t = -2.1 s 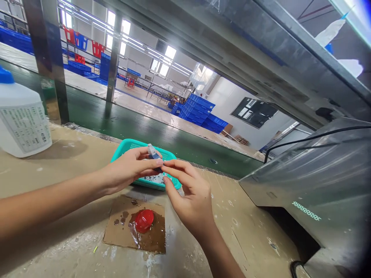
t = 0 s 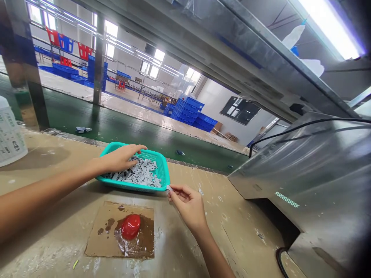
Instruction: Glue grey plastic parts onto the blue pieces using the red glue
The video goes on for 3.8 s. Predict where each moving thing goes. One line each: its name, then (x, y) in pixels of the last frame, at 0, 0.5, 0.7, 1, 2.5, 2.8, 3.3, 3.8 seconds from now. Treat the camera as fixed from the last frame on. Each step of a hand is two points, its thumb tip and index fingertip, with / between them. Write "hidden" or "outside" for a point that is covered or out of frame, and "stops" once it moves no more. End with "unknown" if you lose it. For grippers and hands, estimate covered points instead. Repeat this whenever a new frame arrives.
blue piece with grey tip: (180, 153) (180, 153) (178, 152) (174, 150) (133, 167) (131, 167) (138, 182) (147, 205)
small grey plastic part: (169, 188) (178, 193) (184, 192) (182, 192) (138, 219) (139, 218) (147, 217) (157, 200)
right hand: (168, 190)/(168, 187) (179, 192)/(183, 192) (182, 191)/(185, 192) (183, 191)/(184, 192) (141, 220)/(138, 221) (145, 220)/(141, 219) (153, 219)/(148, 218) (159, 204)/(158, 201)

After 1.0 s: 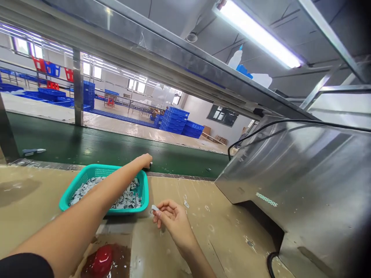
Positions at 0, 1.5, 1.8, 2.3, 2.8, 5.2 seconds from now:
blue piece with grey tip: (151, 164) (52, 207) (54, 207) (62, 221) (71, 247) (70, 161)
small grey plastic part: (155, 208) (106, 249) (107, 247) (113, 245) (121, 224) hidden
left hand: (161, 151)/(163, 151) (104, 192)/(105, 187) (104, 193)/(104, 187) (107, 210)/(110, 199) (112, 235)/(110, 224) (130, 160)/(141, 153)
right hand: (154, 208)/(159, 208) (110, 249)/(106, 251) (113, 248)/(108, 248) (119, 245)/(114, 246) (122, 228)/(122, 224) (141, 207)/(144, 207)

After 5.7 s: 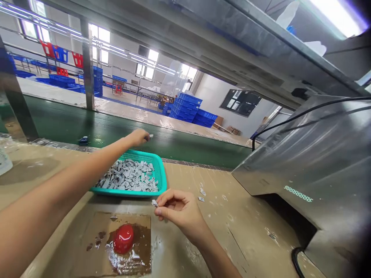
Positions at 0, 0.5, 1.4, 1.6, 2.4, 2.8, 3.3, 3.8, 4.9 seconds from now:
blue piece with grey tip: (149, 137) hidden (84, 177) (85, 180) (127, 203) (133, 210) (132, 207) hidden (102, 128)
small grey plastic part: (155, 203) (131, 226) (137, 224) (137, 228) (153, 213) (151, 208) (149, 196) hidden hidden
left hand: (149, 141)/(150, 141) (106, 139)/(105, 126) (131, 173)/(134, 165) (133, 170)/(140, 162) (142, 203)/(148, 195) (147, 216)/(143, 208) (151, 200)/(136, 207) (147, 178)/(145, 177) (105, 135)/(101, 136)
right hand: (154, 210)/(161, 207) (134, 233)/(132, 234) (140, 231)/(136, 236) (142, 231)/(139, 238) (153, 220)/(157, 214) (147, 219)/(150, 208) (154, 209)/(145, 201) (151, 207)/(151, 178) (145, 178)/(136, 175)

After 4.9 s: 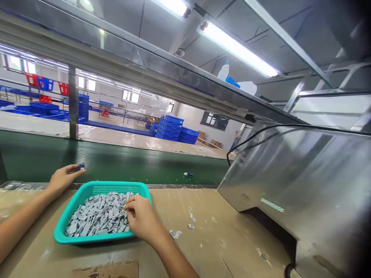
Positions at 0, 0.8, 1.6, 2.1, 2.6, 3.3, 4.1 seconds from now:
blue piece with grey tip: (82, 164) (77, 171) (47, 175) (47, 175) (47, 175) (47, 175) hidden
blue piece with grey tip: (188, 175) (188, 175) (188, 175) (188, 175) (188, 175) (122, 172) (83, 220)
small grey plastic part: hidden hidden hidden (168, 209) (171, 219) (138, 246) outside
left hand: (85, 168)/(80, 169) (83, 175)/(86, 171) (98, 167)/(105, 157) (103, 184)/(105, 181) (162, 167)/(162, 165) (132, 169)/(137, 163) (113, 206)/(113, 199)
right hand: (129, 212)/(119, 211) (128, 214)/(119, 211) (135, 192)/(131, 194) (169, 213)/(170, 213) (171, 220)/(172, 219) (142, 251)/(139, 244) outside

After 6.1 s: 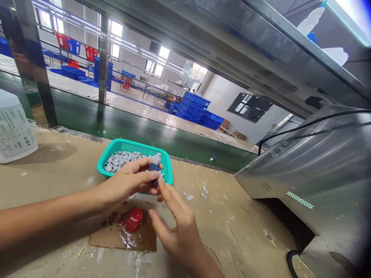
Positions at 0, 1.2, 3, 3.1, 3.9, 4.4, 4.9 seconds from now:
blue piece with grey tip: (154, 168) (117, 118) (104, 121) (104, 121) (104, 121) (104, 121) hidden
blue piece with grey tip: (213, 159) (213, 159) hidden (182, 148) (132, 137) (141, 150) (145, 159)
small grey plastic part: hidden hidden (181, 189) (181, 189) (141, 213) (140, 213) (144, 209)
left hand: (163, 176)/(161, 176) (122, 123)/(120, 133) unknown
right hand: (156, 209)/(159, 178) (143, 167)/(145, 167) (183, 192)/(180, 189) (184, 193)/(180, 189) (148, 216)/(139, 217) (148, 212)/(139, 217) (155, 207)/(148, 211)

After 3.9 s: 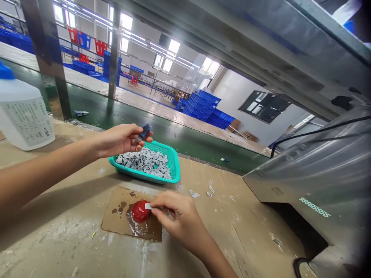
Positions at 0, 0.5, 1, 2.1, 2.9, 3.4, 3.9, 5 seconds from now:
blue piece with grey tip: (144, 133) (152, 146) (155, 154) (155, 175) (155, 167) (156, 154) (149, 148) (116, 121)
small grey plastic part: (148, 206) (148, 206) (152, 203) (164, 170) (161, 166) hidden hidden hidden
left hand: (143, 132)/(149, 136) (154, 149)/(156, 148) (155, 154)/(159, 153) (162, 183)/(159, 186) (167, 174)/(172, 174) (160, 148)/(168, 145) (154, 143)/(157, 142) (142, 133)/(149, 128)
right hand: (156, 209)/(147, 210) (156, 206)/(147, 210) (163, 202)/(156, 204) (170, 174)/(167, 170) (169, 175)/(159, 168) (180, 150)/(182, 130) (163, 166)/(156, 167) (181, 176)/(184, 175)

